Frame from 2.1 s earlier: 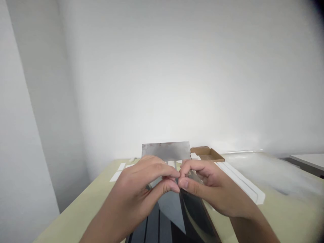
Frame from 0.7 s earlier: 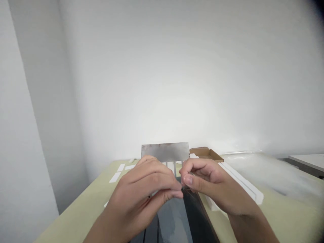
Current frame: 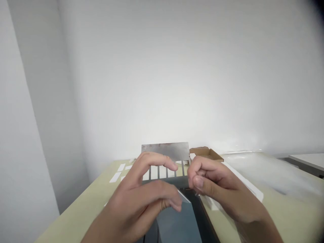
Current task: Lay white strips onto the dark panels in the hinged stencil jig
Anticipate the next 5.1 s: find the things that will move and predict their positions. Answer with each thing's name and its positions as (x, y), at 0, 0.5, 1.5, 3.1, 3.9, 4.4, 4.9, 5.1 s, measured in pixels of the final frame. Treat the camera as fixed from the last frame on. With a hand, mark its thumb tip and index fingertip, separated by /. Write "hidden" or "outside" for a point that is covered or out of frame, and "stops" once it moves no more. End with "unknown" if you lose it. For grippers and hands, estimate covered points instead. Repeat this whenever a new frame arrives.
clear plastic film: (200, 216) (212, 206) (213, 202) (275, 172) hidden hidden hidden hidden
dark gray panel: (167, 224) (164, 201) (162, 212) (156, 182) (182, 236) (182, 227) stops
dark gray panel: (186, 223) (192, 217) (187, 219) (164, 187) (194, 236) (192, 225) stops
left hand: (161, 186)/(176, 207) (153, 195)/(179, 233) (142, 202)/(177, 214) (155, 159)/(157, 161) outside outside/(188, 235) outside outside
right hand: (193, 179)/(192, 188) (199, 170)/(200, 180) (196, 158)/(197, 167) (299, 168)/(308, 169) (191, 232)/(186, 216) outside/(186, 213) outside/(187, 212) unknown

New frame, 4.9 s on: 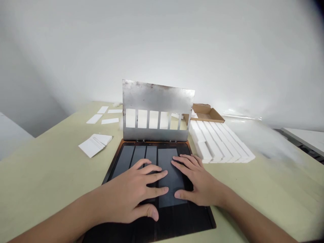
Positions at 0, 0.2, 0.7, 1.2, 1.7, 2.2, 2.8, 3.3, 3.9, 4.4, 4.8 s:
dark gray panel: (164, 177) (164, 178) (163, 178) (162, 182) (162, 183) (162, 183) (161, 177) (161, 175) stops
dark gray panel: (176, 177) (176, 177) (176, 178) (178, 181) (188, 183) (185, 179) (176, 175) stops
left hand: (158, 219)/(169, 193) (157, 219)/(170, 192) (156, 225)/(170, 194) (156, 218)/(168, 197) (156, 214)/(173, 192) (157, 210)/(174, 191) (159, 196)/(164, 183) (158, 192)/(164, 179) (158, 190)/(163, 180) stops

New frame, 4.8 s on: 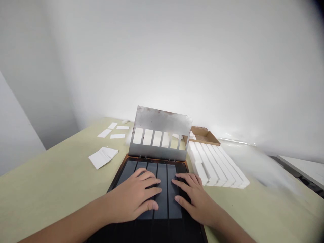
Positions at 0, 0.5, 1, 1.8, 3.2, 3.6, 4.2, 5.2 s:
hinged metal stencil lid: (161, 134) (161, 134) (157, 157) (148, 204) (151, 202) stops
white strip: (101, 158) (101, 158) (101, 158) (101, 158) (102, 161) (104, 158) (105, 170) (122, 183)
left hand: (158, 206)/(163, 194) (140, 199)/(151, 181) (41, 222)/(50, 196) (47, 221)/(53, 197) (102, 165)/(104, 152) (104, 161)/(107, 150) (95, 187)/(104, 146) (112, 199)/(133, 172)

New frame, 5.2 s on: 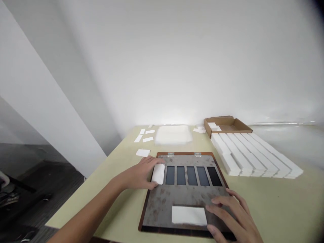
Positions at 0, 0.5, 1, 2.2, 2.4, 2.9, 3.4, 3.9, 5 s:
white strip: (157, 174) (158, 174) (162, 168) stops
white strip: hidden hidden (174, 173) hidden hidden (180, 164) stops
white strip: (158, 173) (162, 172) (170, 173) (193, 175) (196, 173) (204, 175) (204, 173) (204, 174) (204, 177)
left hand: (154, 185)/(164, 165) (160, 184)/(168, 162) (168, 183)/(177, 166) (194, 189)/(200, 165) (197, 187)/(202, 163) (202, 187)/(206, 164) (204, 184)/(206, 165) (198, 181)/(202, 163) (193, 183)/(195, 167)
right hand: (214, 218)/(211, 212) (215, 217)/(213, 211) (220, 218)/(216, 212) (224, 218)/(219, 213) (234, 211)/(229, 206) (215, 165)/(211, 157) (214, 180)/(203, 160) (209, 181)/(203, 159) (204, 187)/(196, 168)

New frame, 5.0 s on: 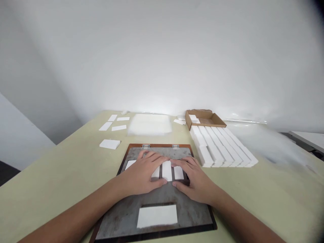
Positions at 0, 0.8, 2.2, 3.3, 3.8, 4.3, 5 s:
white strip: (149, 167) (149, 167) (149, 167) (149, 167) (149, 167) (140, 165) (139, 167)
left hand: (166, 180)/(170, 162) (163, 176)/(167, 167) (168, 174)/(169, 168) (154, 182)/(162, 165) (155, 180)/(161, 166) (139, 184)/(149, 162) (141, 182)/(150, 164)
right hand: (177, 183)/(171, 164) (176, 182)/(170, 174) (180, 173)/(176, 168) stops

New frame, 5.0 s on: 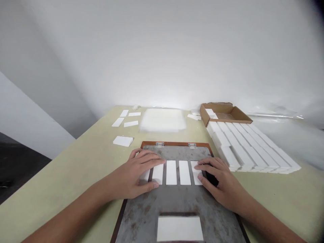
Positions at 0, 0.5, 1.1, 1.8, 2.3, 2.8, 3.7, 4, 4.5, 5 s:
left hand: (157, 184)/(166, 164) (150, 189)/(161, 172) (152, 189)/(162, 170) (152, 185)/(162, 168) (148, 182)/(158, 163) (145, 181)/(153, 165) (145, 184)/(150, 168) (145, 184)/(151, 167) (144, 178)/(146, 171) (145, 180)/(146, 172)

